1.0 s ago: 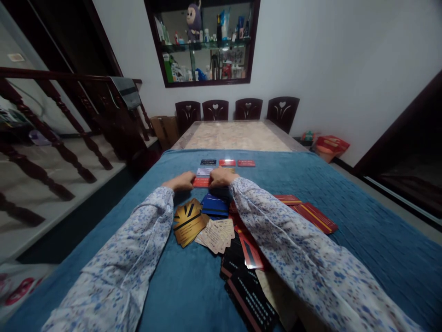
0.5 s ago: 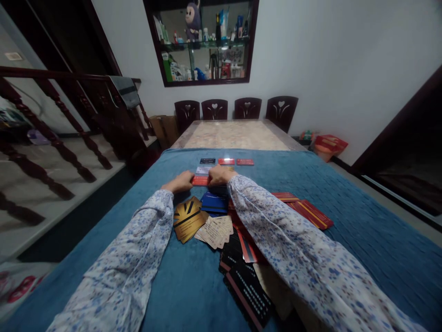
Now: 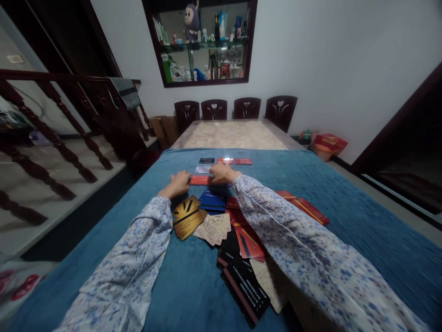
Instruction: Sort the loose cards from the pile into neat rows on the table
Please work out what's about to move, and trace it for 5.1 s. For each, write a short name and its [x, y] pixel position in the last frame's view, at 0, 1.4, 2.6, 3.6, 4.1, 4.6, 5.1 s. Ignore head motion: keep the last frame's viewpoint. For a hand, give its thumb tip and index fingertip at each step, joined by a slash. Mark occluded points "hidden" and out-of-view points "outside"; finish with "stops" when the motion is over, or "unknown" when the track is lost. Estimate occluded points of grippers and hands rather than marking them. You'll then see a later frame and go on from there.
blue card: [213, 198] [213, 198] [214, 196] [211, 190] stops
left hand: [186, 186]/[192, 181] [208, 207]/[212, 202] [209, 206]/[211, 205] [202, 196]/[210, 187] [202, 197]/[208, 188] [202, 197]/[208, 183] [201, 198]/[206, 182]
right hand: [212, 181]/[212, 177] [221, 212]/[219, 200] [222, 205]/[221, 203] [224, 191]/[218, 186] [226, 195]/[219, 187] [226, 198]/[218, 186] [226, 196]/[219, 182]

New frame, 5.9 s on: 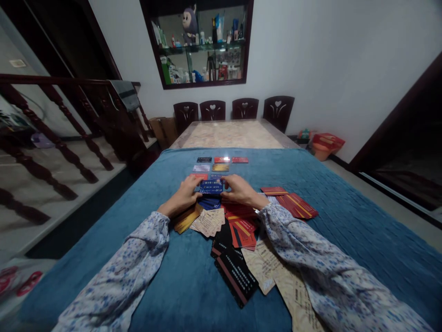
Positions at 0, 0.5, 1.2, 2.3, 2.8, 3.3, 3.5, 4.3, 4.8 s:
blue card: [211, 186] [215, 179] [220, 176] stops
left hand: [199, 194]/[206, 182] [204, 187]/[210, 177] [209, 183]/[214, 174] [209, 183]/[212, 179] [208, 183]/[212, 178] [209, 183]/[212, 178] [209, 184]/[212, 179] [206, 183]/[209, 179] [203, 186]/[208, 182]
right hand: [221, 193]/[219, 186] [223, 187]/[225, 181] [228, 183]/[228, 177] [228, 184]/[227, 180] [228, 185]/[227, 180] [228, 184]/[227, 181] [227, 184]/[226, 180] [230, 182]/[229, 178] [230, 183]/[226, 180]

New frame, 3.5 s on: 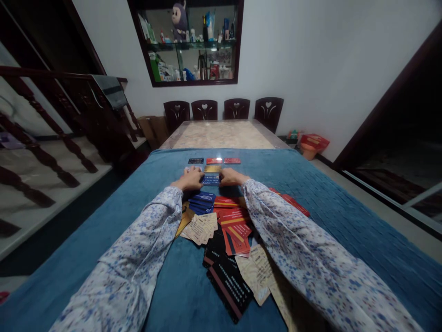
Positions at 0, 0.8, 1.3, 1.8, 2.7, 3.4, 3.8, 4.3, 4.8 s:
left hand: [202, 186]/[204, 181] [198, 186]/[201, 182] [195, 189]/[200, 184] [194, 199]/[199, 191] [194, 203]/[198, 200] [195, 204]/[199, 207] [193, 201]/[199, 201] [186, 198]/[199, 192] [190, 196]/[198, 189]
right hand: [220, 186]/[219, 182] [223, 184]/[222, 180] [222, 185]/[219, 182] [212, 197]/[211, 191] [207, 207]/[209, 201] [209, 206]/[210, 202] [210, 198]/[210, 199] [212, 193]/[210, 196] [215, 192]/[210, 185]

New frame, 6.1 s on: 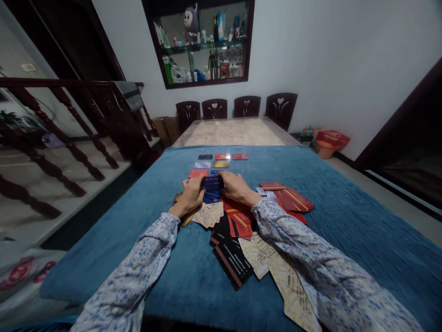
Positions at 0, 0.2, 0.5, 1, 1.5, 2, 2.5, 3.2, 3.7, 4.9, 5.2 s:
blue card: [212, 183] [212, 183] [211, 183] [210, 184] [211, 185] [214, 182] [218, 174] stops
left hand: [202, 190]/[207, 177] [203, 191]/[206, 176] [202, 191]/[205, 176] [201, 192]/[205, 178] [201, 193]/[206, 181] [203, 188]/[208, 180] [207, 180]/[212, 174] stops
right hand: [224, 188]/[217, 177] [223, 187]/[217, 176] [223, 187]/[218, 176] [223, 190]/[218, 181] [222, 192]/[219, 184] [224, 189]/[223, 183] [227, 182]/[227, 176] [228, 179]/[227, 173] [228, 180]/[224, 173] [227, 181]/[223, 175] unknown

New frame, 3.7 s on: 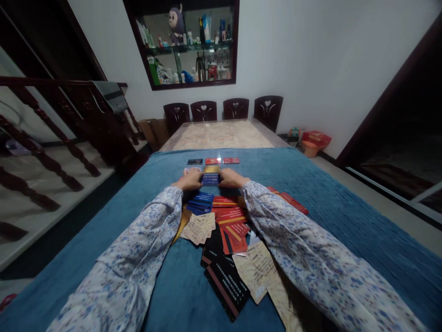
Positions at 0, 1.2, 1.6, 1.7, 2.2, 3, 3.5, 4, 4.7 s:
left hand: [200, 186]/[204, 180] [199, 186]/[203, 182] [199, 186]/[204, 180] [199, 186]/[204, 181] [199, 186]/[204, 180] [201, 188]/[206, 181] [210, 196]/[215, 190] [216, 206]/[218, 203] [215, 205]/[215, 209]

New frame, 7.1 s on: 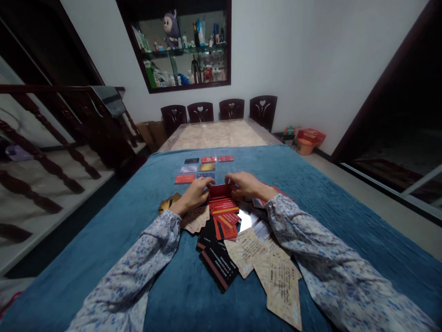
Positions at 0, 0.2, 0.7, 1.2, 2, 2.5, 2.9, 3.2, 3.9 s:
red card with gold stripe: [220, 191] [220, 190] [218, 188] [216, 183] [216, 180] [215, 182] [215, 184] [212, 186] [195, 183]
left hand: [207, 190]/[215, 186] [207, 190]/[212, 187] [205, 190]/[211, 185] [202, 187]/[207, 181] [205, 189]/[206, 175] [206, 191]/[207, 179] [205, 192]/[207, 182] [203, 194]/[204, 183] [186, 191]/[189, 181]
right hand: [233, 187]/[225, 184] [232, 186]/[225, 182] [231, 187]/[224, 181] [229, 186]/[222, 177] [226, 184]/[222, 175] [227, 187]/[221, 177] [225, 190]/[222, 183] [222, 189]/[220, 186] [204, 188]/[206, 185]

